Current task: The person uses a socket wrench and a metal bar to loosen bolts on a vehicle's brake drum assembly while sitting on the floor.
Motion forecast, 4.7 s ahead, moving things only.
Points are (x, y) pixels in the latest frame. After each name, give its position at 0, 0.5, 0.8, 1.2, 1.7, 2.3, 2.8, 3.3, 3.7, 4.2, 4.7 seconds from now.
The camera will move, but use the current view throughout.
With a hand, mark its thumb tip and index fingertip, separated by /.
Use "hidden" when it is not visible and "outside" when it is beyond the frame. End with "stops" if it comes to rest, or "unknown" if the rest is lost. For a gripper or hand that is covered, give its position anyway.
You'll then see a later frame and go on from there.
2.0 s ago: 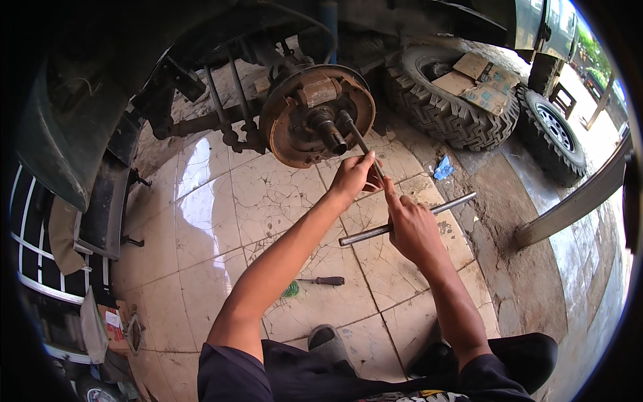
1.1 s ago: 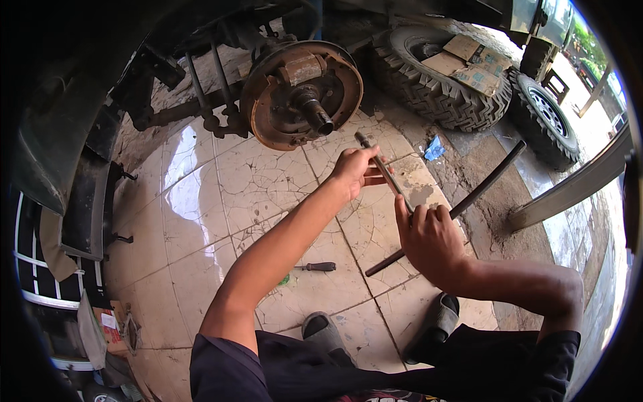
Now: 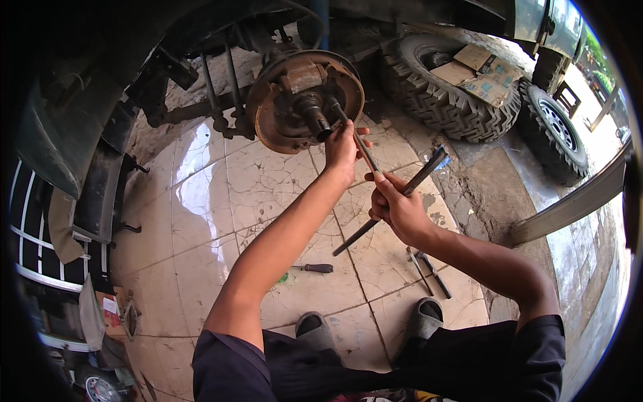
long steel socket wrench: (363, 150) (366, 151) (377, 175) (368, 148) (358, 148) (371, 181) (366, 171) (358, 178) (347, 165) stops
straight metal bar: (393, 205) (405, 206) (406, 244) (402, 207) (386, 188) (414, 232) (408, 239) (403, 237) (394, 219) (427, 200) (407, 223)
left hand: (352, 122)/(357, 125) (363, 140)/(371, 145) (373, 163)/(380, 174) (361, 141)/(368, 147) (352, 137)/(360, 141) (368, 163)/(372, 173) (362, 148)/(372, 159) (350, 145)/(359, 159) (342, 133)/(351, 147) (345, 132)/(353, 145) (345, 137)/(354, 148)
right hand: (376, 183)/(368, 183) (394, 207)/(394, 177) (402, 228)/(405, 203) (396, 179)/(381, 182) (375, 189)/(373, 179) (398, 231)/(395, 199) (385, 246)/(385, 201) (388, 245)/(394, 235) (385, 226)/(391, 218) (421, 198)/(428, 200) (393, 232)/(401, 225)

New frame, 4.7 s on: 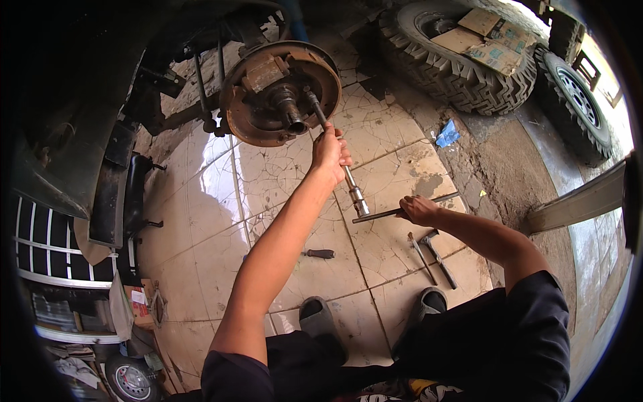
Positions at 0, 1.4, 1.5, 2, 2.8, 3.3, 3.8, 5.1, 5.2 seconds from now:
long steel socket wrench: (338, 153) (340, 147) (341, 145) (352, 130) (336, 143) (338, 142) (335, 145) (339, 140) (338, 139)
straight metal bar: (407, 209) (382, 223) stops
left hand: (329, 124)/(340, 134) (328, 117)/(342, 128) (324, 113)/(337, 123) (331, 104)/(346, 113) (321, 104)/(332, 116) (324, 112)/(333, 129) (321, 114)/(336, 128) (335, 116)/(340, 129) (337, 115)/(337, 126)
right hand: (397, 216)/(407, 208) (373, 201)/(378, 203) (364, 176)/(363, 194) (358, 163)/(373, 166) (361, 185)/(361, 191) (356, 198)/(364, 209) (359, 192)/(367, 210) (356, 196)/(375, 212) (354, 190)/(369, 209)

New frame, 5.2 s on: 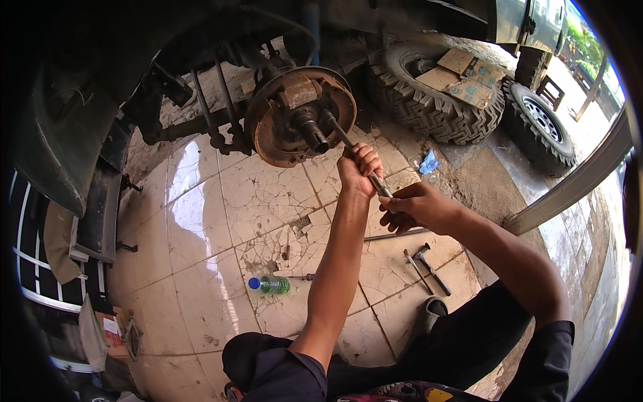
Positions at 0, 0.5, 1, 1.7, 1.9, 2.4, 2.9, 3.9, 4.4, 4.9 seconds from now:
right hand: (383, 202)/(393, 219) (391, 200)/(391, 214) (386, 211)/(401, 222) (387, 204)/(395, 223) (394, 195)/(397, 217) (386, 204)/(406, 215) (378, 215)/(398, 219) (383, 211)/(392, 223) (380, 210)/(391, 219) (381, 211)/(388, 217)

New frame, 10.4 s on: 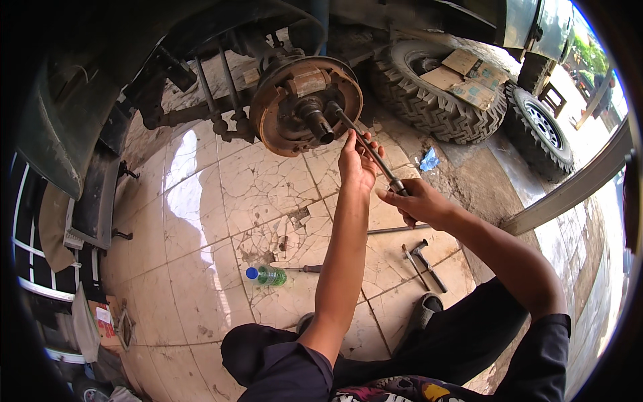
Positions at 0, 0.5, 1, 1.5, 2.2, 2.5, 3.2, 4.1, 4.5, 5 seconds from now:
right hand: (383, 196)/(393, 206) (382, 192)/(385, 204) (385, 189)/(388, 196) (383, 189)/(389, 193) (382, 189)/(384, 194) (383, 179)/(388, 187) (381, 180)/(385, 187) (379, 172)/(379, 179) (379, 173)/(379, 178) (379, 166)/(382, 177)

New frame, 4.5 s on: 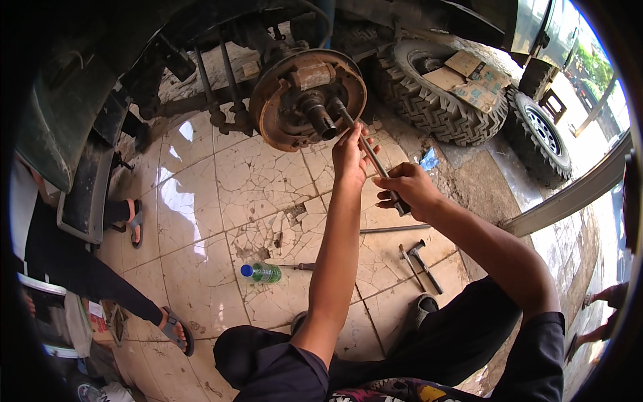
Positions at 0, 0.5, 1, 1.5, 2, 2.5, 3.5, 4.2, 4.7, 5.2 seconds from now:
long steel socket wrench: (372, 154) (374, 152) (375, 152) (372, 155) (366, 157) (367, 157) (371, 160) (392, 215) (384, 234) (393, 231)
left hand: (357, 126)/(362, 127) (358, 125)/(363, 125) (356, 127)/(362, 128) (360, 124)/(362, 129) (348, 130)/(361, 130) (352, 131)/(361, 135) (354, 131)/(369, 135) (358, 148)/(370, 147) (350, 187)/(352, 189) (324, 193)/(327, 196)
right hand: (381, 171)/(380, 177) (381, 164)/(383, 176) (380, 164)/(382, 168) (374, 161)/(377, 172) (372, 165)/(372, 176) (376, 171)/(374, 177) (376, 167)/(376, 182) (391, 232)/(401, 249) (391, 250)/(404, 266) (401, 246)/(412, 264)

